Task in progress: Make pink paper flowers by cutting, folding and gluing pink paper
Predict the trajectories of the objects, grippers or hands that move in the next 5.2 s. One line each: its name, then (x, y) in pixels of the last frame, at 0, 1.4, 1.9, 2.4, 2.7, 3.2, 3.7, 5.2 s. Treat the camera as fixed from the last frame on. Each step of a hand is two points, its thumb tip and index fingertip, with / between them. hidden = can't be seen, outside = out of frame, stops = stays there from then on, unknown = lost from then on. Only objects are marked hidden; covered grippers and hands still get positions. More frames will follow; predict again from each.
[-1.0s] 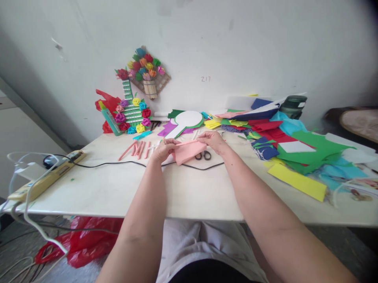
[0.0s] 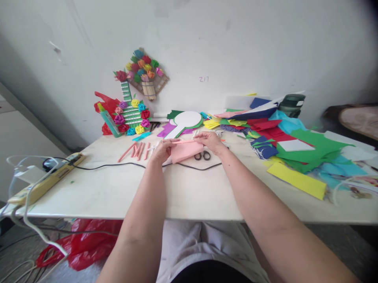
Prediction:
right hand: (195, 140)/(194, 139) (195, 142)/(194, 139) (195, 142)/(194, 139) (196, 142)/(195, 139) (195, 141)/(195, 139) (195, 141)/(194, 136) (194, 142)/(193, 137) (184, 144)/(185, 145)

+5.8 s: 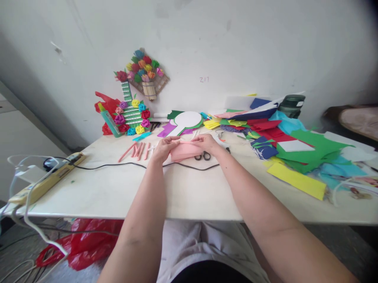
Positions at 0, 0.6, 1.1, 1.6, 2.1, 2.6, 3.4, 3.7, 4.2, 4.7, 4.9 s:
left hand: (179, 142)/(180, 138) (178, 142)/(180, 139) (177, 142)/(178, 137) (178, 143)/(179, 139) (178, 144)/(179, 140) (179, 144)/(180, 138) (183, 146)/(183, 142) (188, 148)/(187, 148) (190, 148)/(186, 152) (186, 144)/(182, 148) (185, 144)/(180, 148)
right hand: (191, 143)/(191, 143) (195, 139)/(195, 138) (196, 138)/(196, 136) (197, 138)/(197, 137) (196, 140)/(197, 138) (196, 140)/(196, 136) (195, 142)/(197, 144) (193, 144)/(196, 146) (193, 143)/(193, 139) (197, 137)/(199, 135) (199, 136)/(201, 139)

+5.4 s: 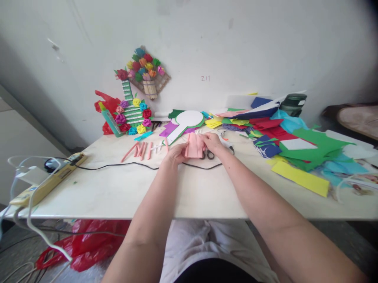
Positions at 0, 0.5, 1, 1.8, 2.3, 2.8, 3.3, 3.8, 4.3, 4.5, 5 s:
pink folded paper: (194, 146) (190, 142) (188, 141) (189, 140) (191, 140) (188, 142) (190, 144) stops
white hot glue gun: (224, 143) (224, 143) (224, 143) (224, 143) (224, 143) (224, 143) (224, 143) (221, 140) (222, 133) (222, 124) (224, 126)
left hand: (189, 143)/(192, 141) (187, 140)/(187, 140) (183, 138)/(183, 139) (186, 137)/(186, 138) (187, 139)/(186, 138) (183, 139)/(182, 138) (185, 139)/(186, 137) (187, 140)/(188, 137) stops
right hand: (199, 135)/(203, 141) (189, 151)/(196, 159) (185, 145)/(188, 148) (189, 145)/(192, 148) (190, 144)/(192, 147) (189, 146)/(195, 152) (215, 132)/(216, 136) (219, 144)/(223, 138) (221, 139)/(225, 133) (214, 132)/(217, 133) (206, 130)/(207, 138)

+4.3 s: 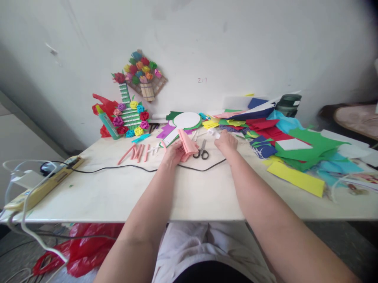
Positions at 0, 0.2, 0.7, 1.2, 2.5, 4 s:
white hot glue gun: (215, 134) (214, 126) (209, 128) (209, 130) (207, 130) (205, 131)
right hand: (218, 140)/(222, 135) (211, 134)/(213, 134) (202, 132)/(204, 139) (200, 134)/(205, 141) (199, 134)/(204, 141) (197, 136)/(204, 142)

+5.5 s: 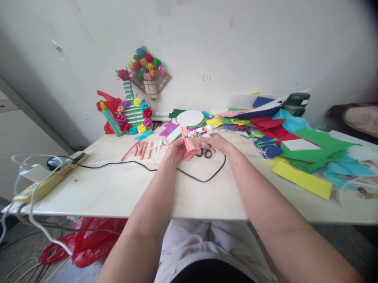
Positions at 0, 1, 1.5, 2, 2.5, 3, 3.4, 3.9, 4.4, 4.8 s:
white hot glue gun: (204, 132) (203, 135) (203, 135) (203, 135) (202, 135) (202, 135) (203, 135) (202, 136) (202, 135) (212, 126)
right hand: (198, 138)/(205, 144) (197, 142)/(206, 146) (197, 143)/(207, 146) (197, 143)/(206, 146) (196, 141)/(201, 145) (197, 143)/(203, 146) (197, 143)/(206, 146) (198, 145)/(206, 147) (198, 144)/(207, 147) (203, 132)/(210, 139)

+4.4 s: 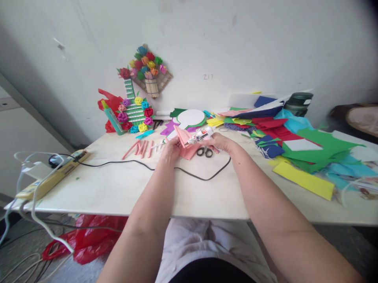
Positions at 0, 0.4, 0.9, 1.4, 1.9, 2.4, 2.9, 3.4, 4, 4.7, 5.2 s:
white hot glue gun: (204, 134) (214, 125) (221, 129) (219, 138) stops
right hand: (199, 143)/(208, 146) (205, 131)/(212, 138) (217, 133)/(222, 134) (220, 140)/(223, 138) (190, 139)/(194, 150) (190, 147)/(192, 148) (187, 153)/(184, 151) (187, 146)/(185, 142) (190, 143)/(189, 141) (189, 142)/(188, 142) (191, 141)/(192, 145)

